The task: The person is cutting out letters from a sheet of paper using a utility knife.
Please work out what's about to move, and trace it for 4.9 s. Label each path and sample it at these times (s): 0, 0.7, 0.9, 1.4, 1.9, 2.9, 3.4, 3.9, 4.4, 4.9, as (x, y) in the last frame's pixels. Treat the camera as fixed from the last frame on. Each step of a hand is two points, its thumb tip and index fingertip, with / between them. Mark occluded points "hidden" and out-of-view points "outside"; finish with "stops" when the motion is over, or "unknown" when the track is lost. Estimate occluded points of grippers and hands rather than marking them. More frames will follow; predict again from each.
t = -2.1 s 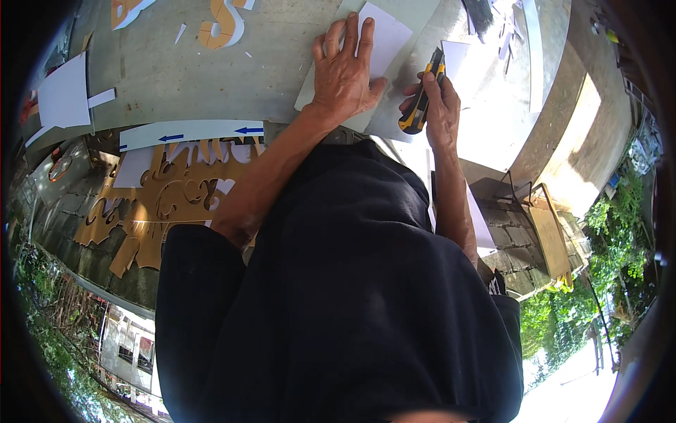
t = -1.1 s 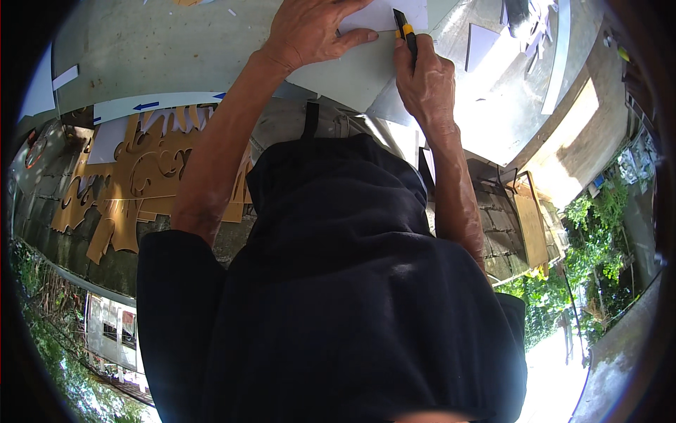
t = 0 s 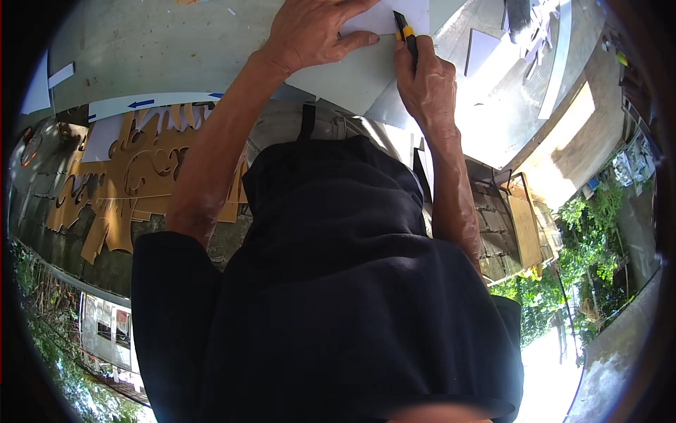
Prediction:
yellow and black utility knife: (408, 37) (408, 30) (408, 30) (407, 32) (409, 32) (409, 38) (407, 42) (409, 54) (412, 59) (407, 33)
right hand: (400, 48)/(412, 56) (402, 44)/(418, 53) (401, 45)/(417, 53) (400, 47)/(416, 55) (403, 48)/(419, 55) (403, 53)/(418, 61) (403, 59)/(419, 66) (404, 70)/(419, 76) (407, 73)/(425, 79) (399, 48)/(415, 55)

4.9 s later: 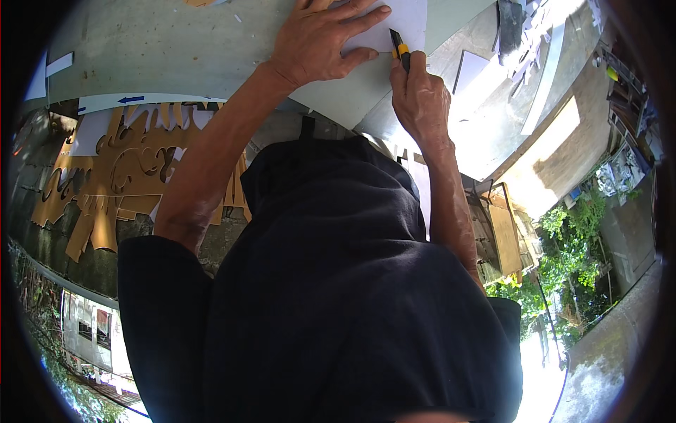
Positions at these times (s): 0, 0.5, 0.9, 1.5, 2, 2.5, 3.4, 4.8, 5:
white rectangular sheet: (391, 24) (391, 24) (391, 24) (391, 24) (391, 24) (391, 24) (394, 20) (562, 99) (533, 85)
yellow and black utility knife: (402, 51) (405, 51) (404, 51) (404, 47) (403, 48) (404, 65) (445, 64) (544, 173) (545, 170)
left hand: (376, 53)/(385, 8) (375, 53)/(385, 7) (375, 53)/(385, 7) (372, 52)/(386, 8) (373, 51)/(385, 9) (373, 52)/(389, 12) (370, 49)/outside outside outside
right hand: (394, 65)/(408, 72) (395, 64)/(408, 73) (395, 64)/(408, 70) (397, 62)/(411, 70) (398, 64)/(412, 72) (397, 81)/(411, 87) (427, 54)/(432, 54) (538, 130)/(529, 100) (536, 126)/(526, 98)

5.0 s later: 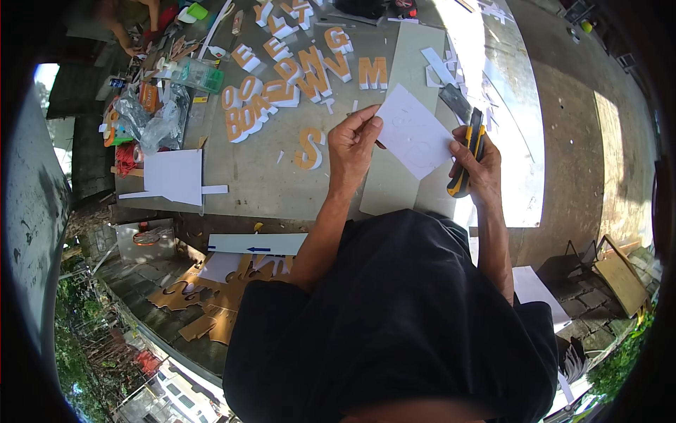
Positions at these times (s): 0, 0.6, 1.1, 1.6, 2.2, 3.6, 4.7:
white rectangular sheet: (414, 131) (399, 125) (389, 154) (395, 148) stops
yellow and black utility knife: (467, 154) (447, 165) (449, 176) (459, 173) (469, 162) (453, 153) (453, 153)
dark gray sandpaper piece: (455, 103) (455, 103) (455, 103) (455, 103) (455, 103) (377, 119) (358, 139)
tan and white letter S: (309, 149) (309, 149) (309, 149) (309, 149) (309, 149) (309, 149) (293, 143)
left hand: (380, 121)/(380, 107) (392, 129)/(390, 115) (381, 141)/(384, 122) (387, 141)/(392, 123) (402, 169)/(392, 140) (408, 168)/(396, 140) (286, 154)/(295, 143)
right hand: (451, 142)/(454, 136) (444, 139)/(442, 140) (442, 166)/(442, 170) (449, 170)/(450, 174) (461, 162)/(460, 164) (395, 132)/(391, 107) (449, 169)/(449, 156)

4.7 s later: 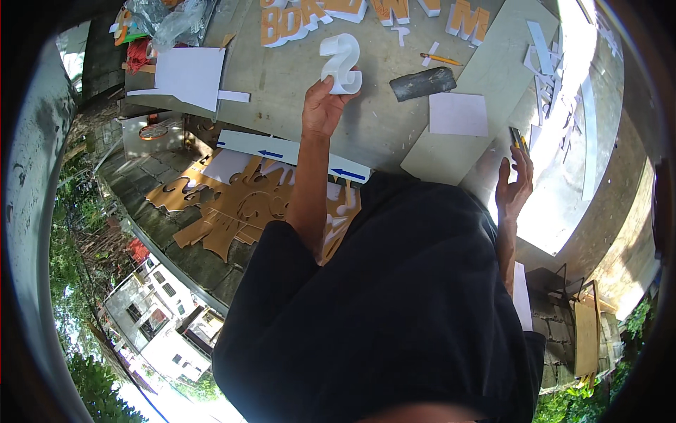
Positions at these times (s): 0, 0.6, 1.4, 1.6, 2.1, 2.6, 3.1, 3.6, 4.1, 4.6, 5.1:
white rectangular sheet: (458, 114) (458, 114) (458, 114) (458, 114) (458, 114) (458, 114) (458, 114) (458, 114) (467, 112) (464, 115) (474, 114)
yellow pencil: (440, 58) (440, 58) (424, 55) (423, 55) (510, 106) (568, 160) (566, 158) (542, 148) (499, 148) (504, 114) (520, 100)
T-shaped white scrap: (400, 34) (400, 34) (405, 32) (403, 37) (503, 62) hidden hidden hidden hidden hidden hidden
small white strip: (430, 54) (430, 54) (428, 64) (420, 59) (522, 72) hidden hidden hidden hidden hidden hidden
left hand: (329, 77)/(342, 64) (360, 84)/(339, 67) (399, 43)/(392, 37) (392, 48)/(388, 44) (481, 65)/(478, 59) (519, 66)/(516, 33) (523, 77)/(527, 57) (433, 130)/(436, 91) (450, 132)/(460, 92) (450, 135)/(458, 97) (466, 137)/(468, 96)
right hand: (508, 161)/(513, 148) (507, 162)/(510, 150) (439, 61)/(430, 49) (438, 59)/(433, 53) (524, 80)/(527, 81) (562, 163)/(566, 161) (561, 161)/(565, 158) (533, 140)/(529, 138) (495, 151)/(500, 146) (501, 116)/(507, 109) (516, 103)/(521, 97)

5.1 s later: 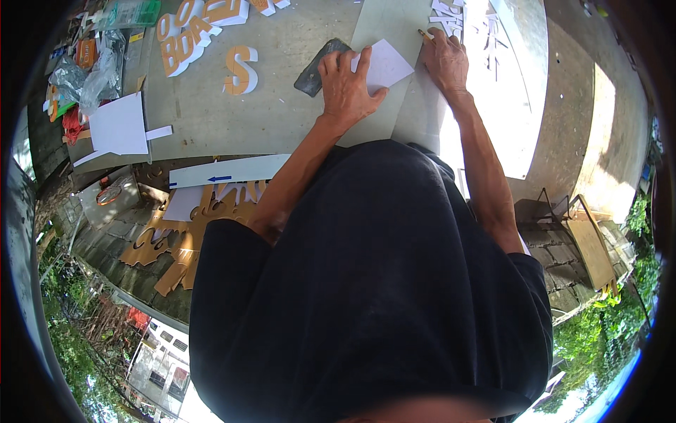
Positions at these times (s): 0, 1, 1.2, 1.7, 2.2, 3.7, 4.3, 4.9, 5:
white rectangular sheet: (382, 66) (385, 69) (384, 75) (375, 77) (372, 75) (383, 58) (388, 53) stops
yellow and black utility knife: hidden (447, 83) (440, 94) (424, 91) (416, 84) (426, 93) (422, 84) (416, 83) (414, 83)
left hand: (383, 90)/(370, 50) (380, 94)/(370, 56) (378, 98)/(371, 59) (343, 96)/(326, 75) (350, 99)/(336, 74) (373, 49)/(389, 20) (388, 81)/(376, 36) (389, 86)/(387, 62) (389, 89)/(390, 71)
right hand: (426, 41)/(430, 33) (441, 94)/(453, 78) (437, 94)/(448, 81) (418, 83)/(422, 79) (412, 78)/(419, 71) (425, 76)/(423, 77) (417, 82)/(421, 81) (411, 84)/(418, 85) (409, 87)/(418, 87)

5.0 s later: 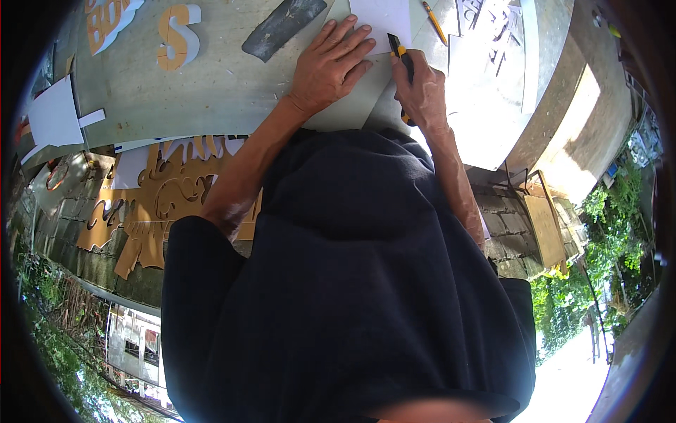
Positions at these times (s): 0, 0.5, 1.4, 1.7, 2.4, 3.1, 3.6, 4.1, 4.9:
yellow and black utility knife: (404, 63) (397, 56) (395, 52) (395, 50) (392, 42) (393, 43) (394, 45) stops

